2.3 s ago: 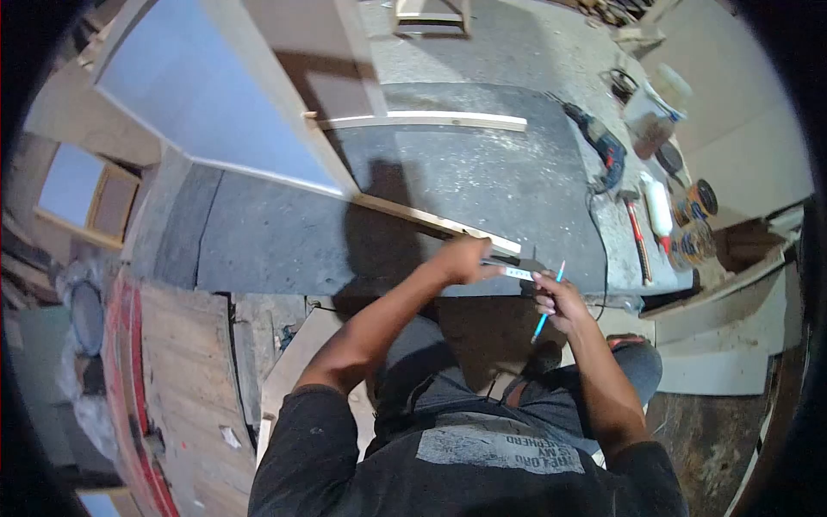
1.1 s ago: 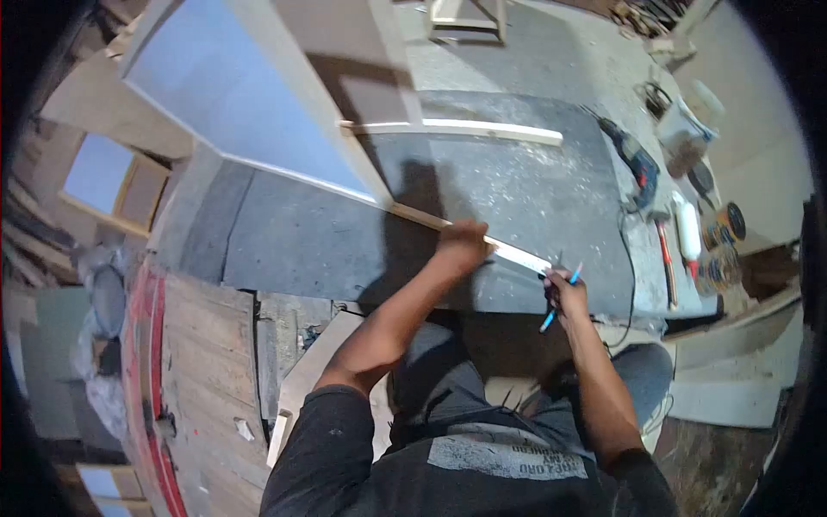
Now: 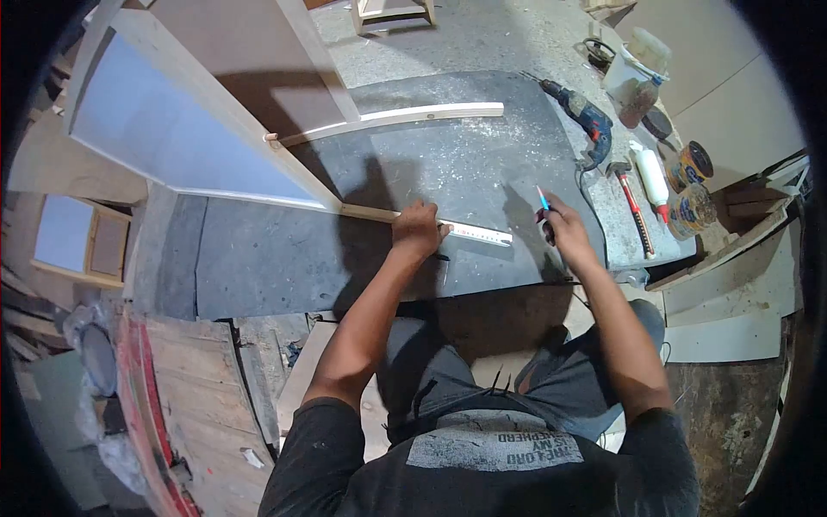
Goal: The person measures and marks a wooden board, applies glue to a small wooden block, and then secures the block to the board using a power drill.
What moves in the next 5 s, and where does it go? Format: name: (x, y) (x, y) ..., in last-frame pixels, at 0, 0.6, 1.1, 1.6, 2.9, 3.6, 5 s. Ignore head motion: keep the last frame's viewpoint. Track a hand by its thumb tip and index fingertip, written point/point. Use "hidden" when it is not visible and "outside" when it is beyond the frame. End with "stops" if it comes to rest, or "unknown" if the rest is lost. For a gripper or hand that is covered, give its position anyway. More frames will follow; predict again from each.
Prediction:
blue pencil: (545, 207) (557, 223) (567, 209) (541, 213) (523, 221) stops
right hand: (548, 211)/(536, 196) (541, 217)/(539, 207) (548, 207)/(539, 208) (515, 222)/(515, 217) (497, 231)/(497, 228) stops

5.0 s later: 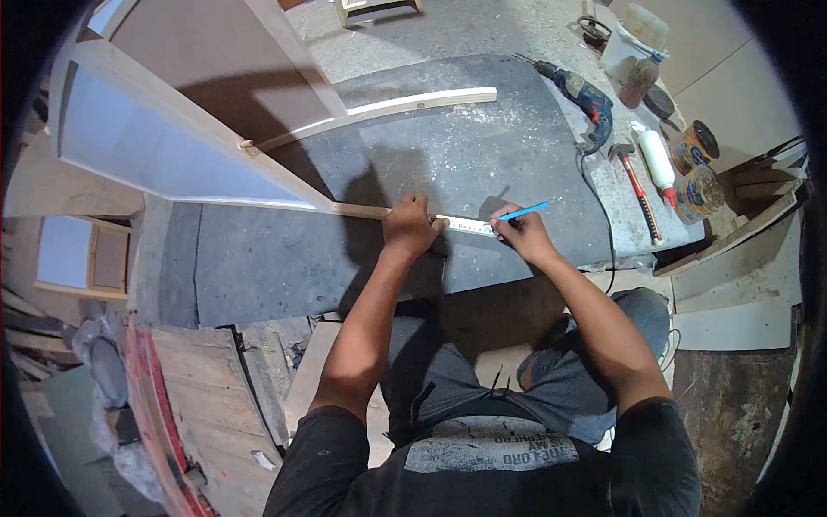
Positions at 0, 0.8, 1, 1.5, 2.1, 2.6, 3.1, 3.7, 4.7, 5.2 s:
tape measure: (457, 225) (456, 239) (455, 239) (459, 243) (459, 247) (456, 245) (441, 213) (450, 109) (464, 93) (458, 92)
blue pencil: (522, 212) (521, 214) (521, 213) (561, 204) (543, 229) (538, 227) (557, 199) (522, 102) (508, 91) (504, 83)
left hand: (445, 223)/(422, 211) (445, 242)/(424, 234) (444, 243)/(423, 234) (444, 245)/(423, 234) (442, 248)/(422, 242) (440, 246)/(421, 240) (424, 221)/(404, 224) (434, 115)/(409, 121) (458, 94)/(434, 98) (448, 93)/(427, 93)
right hand: (495, 223)/(496, 224) (494, 225)/(496, 225) (494, 224)/(495, 224) (527, 195)/(522, 193) (525, 211)/(523, 209) (516, 211)/(515, 211) (529, 181)/(523, 185) (498, 96)/(495, 90) (504, 88)/(501, 89) (504, 78)/(505, 74)

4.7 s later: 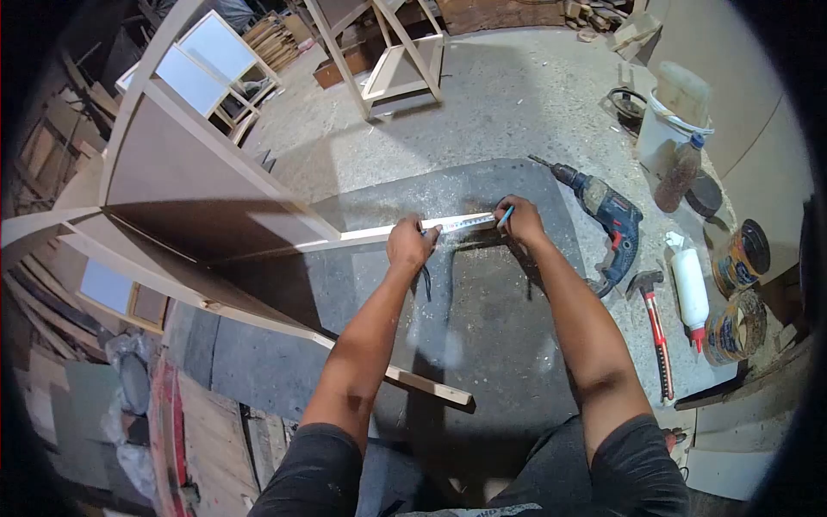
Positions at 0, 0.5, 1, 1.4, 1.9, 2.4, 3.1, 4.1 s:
tape measure: (450, 225) (447, 224) (447, 225) (446, 226) (446, 225) (446, 225) (447, 227) (455, 306)
blue pencil: (505, 217) (503, 206) (492, 195) (492, 188) (490, 189) (490, 189) (490, 192) (464, 328)
left hand: (441, 228)/(416, 233) (433, 226)/(411, 224) (434, 226)/(410, 223) (433, 226)/(410, 225) (433, 227)/(410, 225) (433, 227)/(410, 224) (434, 228)/(411, 225) (426, 288)/(462, 306)
right hand: (500, 214)/(498, 214) (500, 200)/(504, 194) (461, 205)/(463, 206) (465, 208)/(469, 207) (465, 209)/(469, 208) (465, 210)/(469, 209) (465, 212)/(467, 209) (441, 354)/(458, 326)

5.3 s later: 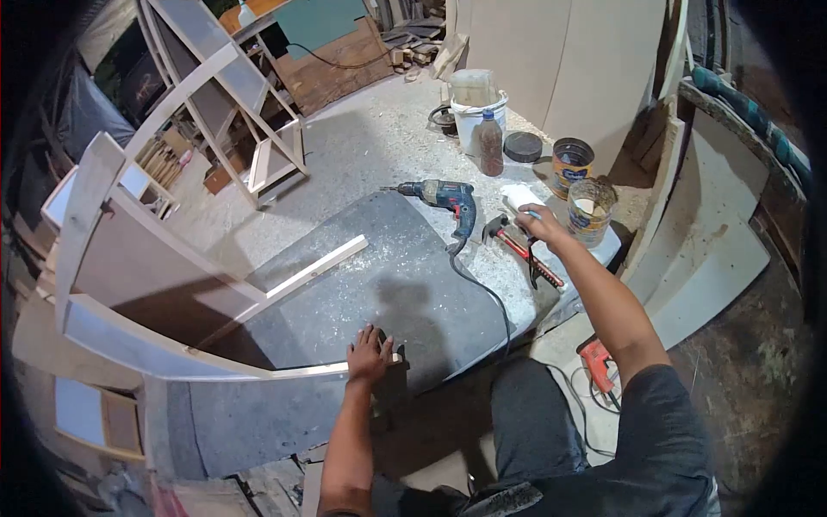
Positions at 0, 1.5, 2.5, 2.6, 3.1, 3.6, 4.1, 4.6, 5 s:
tape measure: (527, 222) (496, 204) stops
blue pencil: (531, 215) (528, 233) stops
red corded power drill: (597, 363) (597, 363) (604, 341) (603, 339) (611, 334) (630, 332) (656, 307) (479, 202) (301, 216)
left hand: (390, 340)/(375, 329) (388, 351)/(385, 334) (406, 338)/(375, 325) (407, 336)/(377, 325) (395, 343)/(375, 329) (395, 350)/(384, 336) (401, 341)/(382, 334) (395, 334)/(374, 328) (357, 311)/(352, 312)
right hand: (518, 216)/(516, 212) (533, 271)/(540, 276) (585, 362)/(609, 328) (587, 362)/(611, 328) (593, 353)/(617, 331) (618, 342)/(641, 316) (656, 321)/(656, 313) (533, 230)/(530, 182) (325, 201)/(327, 184)

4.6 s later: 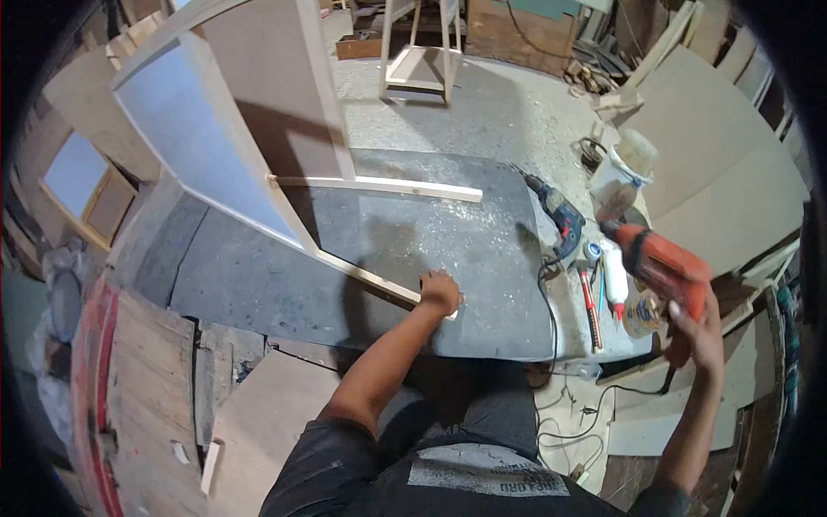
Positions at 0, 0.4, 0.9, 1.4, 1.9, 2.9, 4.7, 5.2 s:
red corded power drill: (667, 269) (517, 154) (491, 144) (491, 147) (486, 149) (454, 149) hidden (460, 157)
left hand: (462, 294)/(446, 276) (446, 253)/(437, 249) (433, 205)/(427, 185) (434, 202)/(426, 183) unknown
right hand: (672, 309)/(681, 276) (538, 160)/(538, 145) (505, 139)/(510, 130) (505, 135)/(515, 114) (502, 133)/(511, 117) (475, 145)/(474, 131) unknown

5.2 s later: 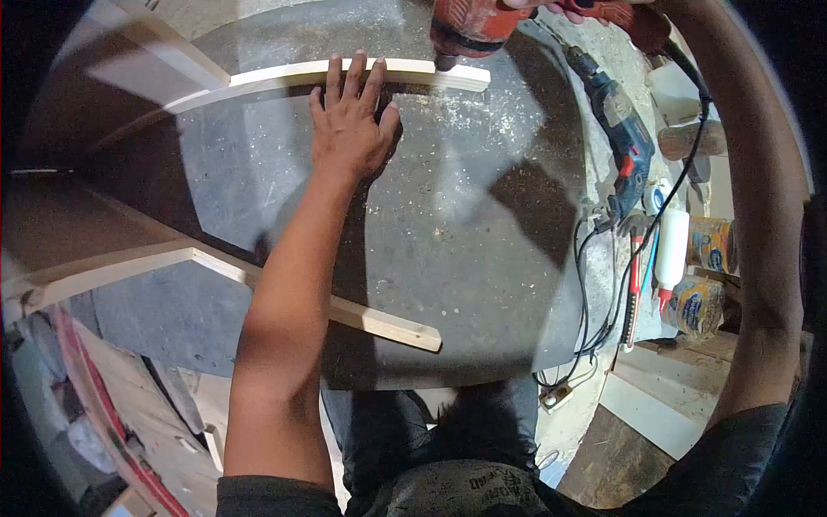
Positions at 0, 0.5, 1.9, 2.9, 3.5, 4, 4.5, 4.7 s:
red corded power drill: (488, 18) hidden (575, 424) (572, 429) (582, 453) stops

